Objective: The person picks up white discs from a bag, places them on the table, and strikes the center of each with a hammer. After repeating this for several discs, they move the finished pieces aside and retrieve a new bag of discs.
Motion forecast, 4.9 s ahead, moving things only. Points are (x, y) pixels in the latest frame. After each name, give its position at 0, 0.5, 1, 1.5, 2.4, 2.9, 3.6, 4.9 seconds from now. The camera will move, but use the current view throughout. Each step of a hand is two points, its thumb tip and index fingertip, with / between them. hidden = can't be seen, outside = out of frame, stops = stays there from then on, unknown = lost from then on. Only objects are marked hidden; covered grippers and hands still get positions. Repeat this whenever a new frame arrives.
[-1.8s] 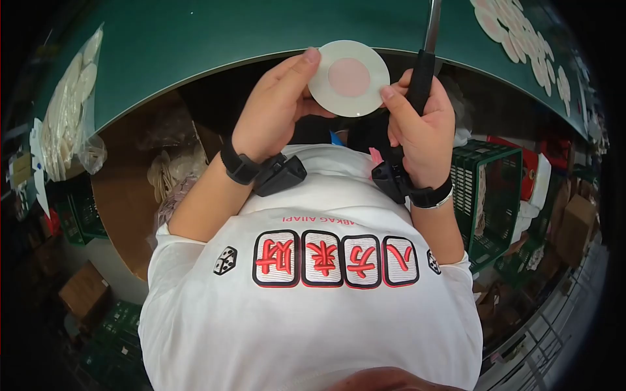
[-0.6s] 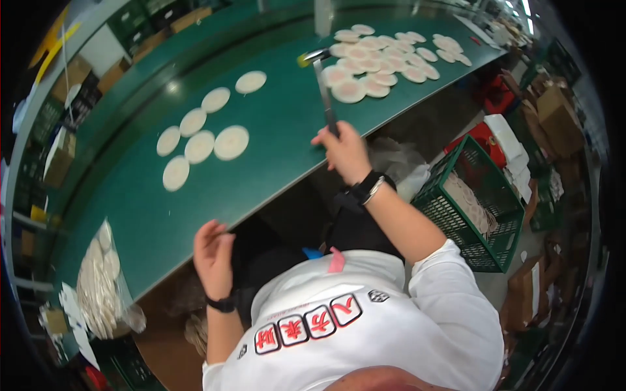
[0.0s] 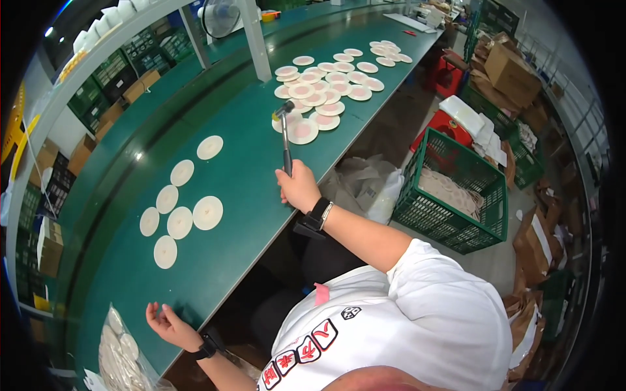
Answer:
hammer with black grip: (286, 145) (252, 148) (265, 146) (282, 204) (270, 198) (262, 194) (246, 196) (256, 266)
white disc with pink center: (207, 212) (207, 212) (207, 212) (207, 212) (207, 212) (207, 212) (223, 245) (234, 243)
left hand: (160, 308)/(148, 303) (165, 299)/(155, 293) (173, 305)/(163, 299) (197, 308)/(187, 305) (194, 329)/(189, 328) (190, 318)/(182, 316) (242, 283)/(217, 269) (238, 300)/(227, 290)
right hand: (277, 170)/(283, 174) (249, 181)/(257, 179) (265, 182)/(272, 176) (276, 214)/(280, 213) (275, 230)/(280, 229) (266, 220)/(271, 217) (250, 217)/(255, 216) (282, 289)/(269, 277)

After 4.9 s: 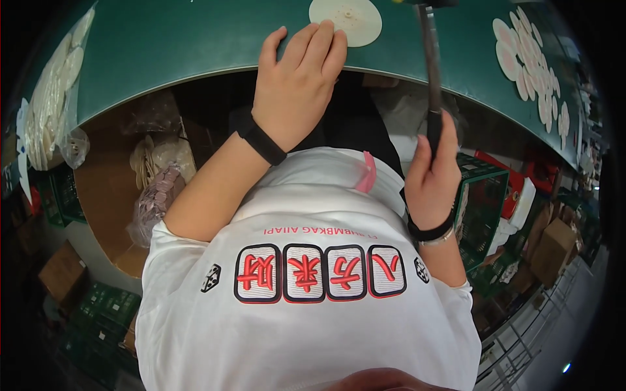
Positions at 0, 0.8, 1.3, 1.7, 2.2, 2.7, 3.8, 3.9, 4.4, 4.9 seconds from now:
hammer with black grip: (433, 73) (388, 62) (377, 72) (427, 49) (426, 54) (393, 55) (369, 61) (395, 52) (432, 65) (441, 54)
white disc with pink center: (346, 18) (350, 21) (349, 20) (339, 8) (327, 13) (327, 18) (333, 19) (332, 18) (334, 23) (346, 23)
left hand: (324, 67)/(339, 37) (322, 70)/(338, 45) (324, 76)/(338, 52) (354, 56)/(351, 9) (318, 73)/(321, 34) (313, 76)/(328, 37) (314, 73)/(326, 40) (313, 73)/(324, 37) (312, 71)/(324, 36) (329, 57)/(346, 32)
right hand: (414, 137)/(428, 105) (404, 114)/(417, 83) (394, 121)/(404, 93) (417, 113)/(424, 86) (414, 117)/(425, 88) (397, 119)/(408, 84) (394, 117)/(401, 81) (398, 116)/(408, 79) (406, 123)/(419, 92) (421, 106)/(420, 96)

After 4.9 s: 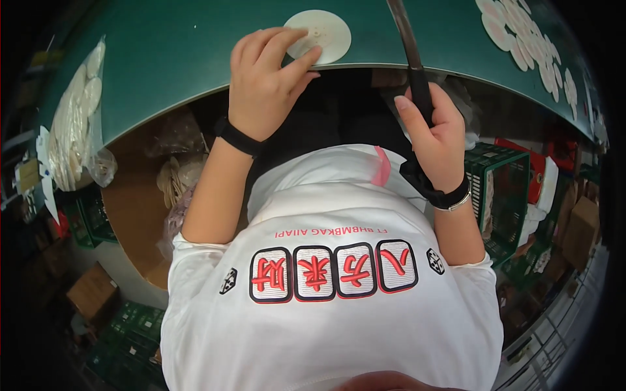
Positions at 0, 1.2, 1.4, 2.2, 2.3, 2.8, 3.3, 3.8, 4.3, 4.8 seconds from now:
hammer with black grip: (410, 44) (372, 86) (376, 86) (454, 45) (452, 45) (545, 64) (514, 10) outside outside (337, 57)
white disc with pink center: (318, 36) (307, 46) (306, 40) (345, 97) (346, 97) (458, 10) outside stops
white disc with pink center: hidden hidden hidden outside outside outside outside outside (269, 15) (263, 28)
left hand: (307, 72)/(314, 46) (295, 75)/(298, 61) (301, 72)/(302, 61) (334, 74)/(338, 75) (336, 75)/(340, 75) (382, 112)/(383, 90) (299, 28)/(285, 6) (284, 42)/(252, 12) (293, 71)/(268, 24) (279, 97)/(262, 51)
right hand: (400, 101)/(400, 91) (410, 147)/(413, 118) (419, 145)/(422, 116) (422, 96)/(431, 80) (419, 97)/(430, 81) (514, 49)/(520, 58) (495, 26)/(490, 34) (483, 15)/(469, 22) (463, 36)/(455, 33) (380, 118)/(387, 81)

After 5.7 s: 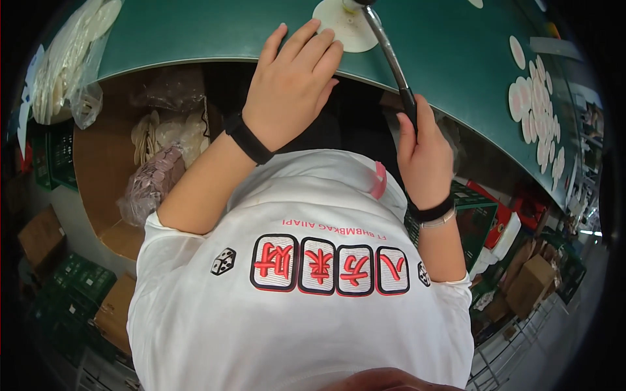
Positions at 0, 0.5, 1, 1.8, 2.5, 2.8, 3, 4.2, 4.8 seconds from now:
hammer with black grip: (396, 68) (413, 65) (384, 79) (403, 89) (412, 90) (402, 81) (435, 75) (482, 90) (488, 93)
white disc with pink center: (346, 22) (343, 23) (346, 28) (347, 44) (346, 42) (347, 33) (347, 20) (397, 111) (399, 105)
left hand: (327, 80)/(342, 46) (313, 78)/(331, 47) (319, 80)/(333, 49) (318, 82)/(334, 51) (320, 78)/(339, 46) (327, 70)/(344, 35) (337, 58)/(351, 34) (419, 67)/(422, 100) (436, 107)/(436, 92)
right hand: (408, 116)/(420, 97) (398, 118)/(410, 99) (401, 130)/(409, 108) (409, 141)/(419, 122) (422, 131)/(434, 111) (416, 120)/(426, 104) (434, 116)/(438, 105) (453, 128)/(454, 123) (459, 126)/(461, 120)

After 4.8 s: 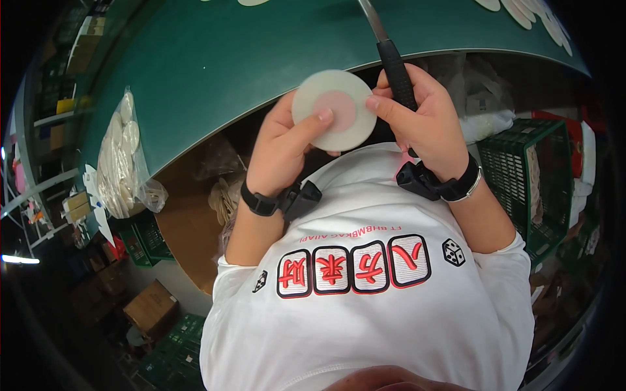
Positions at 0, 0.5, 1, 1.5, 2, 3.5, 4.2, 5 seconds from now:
hammer with black grip: (382, 37) (369, 55) (325, 72) (344, 60) (316, 75) hidden hidden hidden
white disc with pink center: (334, 110) (287, 53) (296, 52) (298, 47) (300, 48) outside stops
white disc with pink center: hidden hidden hidden hidden hidden outside outside (262, 7)
left hand: (324, 107)/(330, 86) (250, 86)/(259, 60) (282, 100)/(268, 72) (288, 99)/(268, 74) (288, 101)/(268, 74) (412, 49)/(410, 19) unknown
right hand: (371, 99)/(378, 88) (391, 113)/(390, 104) (376, 120)/(368, 84) (361, 121)/(353, 83) (358, 111)/(348, 75) outside/(520, 3) unknown

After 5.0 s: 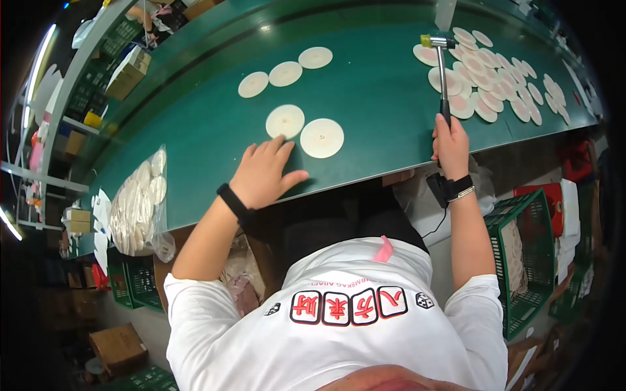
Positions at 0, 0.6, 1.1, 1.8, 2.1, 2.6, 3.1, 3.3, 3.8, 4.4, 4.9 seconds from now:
hammer with black grip: (443, 88) (384, 145) (350, 197) (335, 196) (335, 190) (328, 199) (334, 203) (352, 201) (348, 203) (364, 189) (347, 189)
white disc with pink center: (322, 138) (304, 153) (301, 178) (302, 183) (302, 183) (304, 185) (302, 186) (302, 190) (311, 191) (324, 191) (314, 182)
white disc with pink center: (285, 122) (274, 157) (274, 157) (274, 157) (274, 157) (274, 157) hidden hidden hidden hidden hidden
left hand: (301, 175)/(288, 142) (320, 202)/(308, 168) (306, 220)/(301, 192) (304, 222)/(299, 199) (303, 223)/(300, 203) (300, 222)/(297, 203) (301, 221)/(298, 203) (300, 215)/(294, 203) (305, 220)/(303, 199) (315, 217)/(313, 195) (311, 212)/(308, 191)
right hand: (437, 114)/(436, 129) (395, 189)/(393, 188) (360, 238)/(359, 215) (354, 233)/(352, 211) (350, 228)/(347, 208) (345, 232)/(341, 213) (352, 237)/(346, 217) (357, 239)/(354, 219) (358, 235)/(357, 217) (364, 221)/(365, 204) (357, 213)/(356, 196)

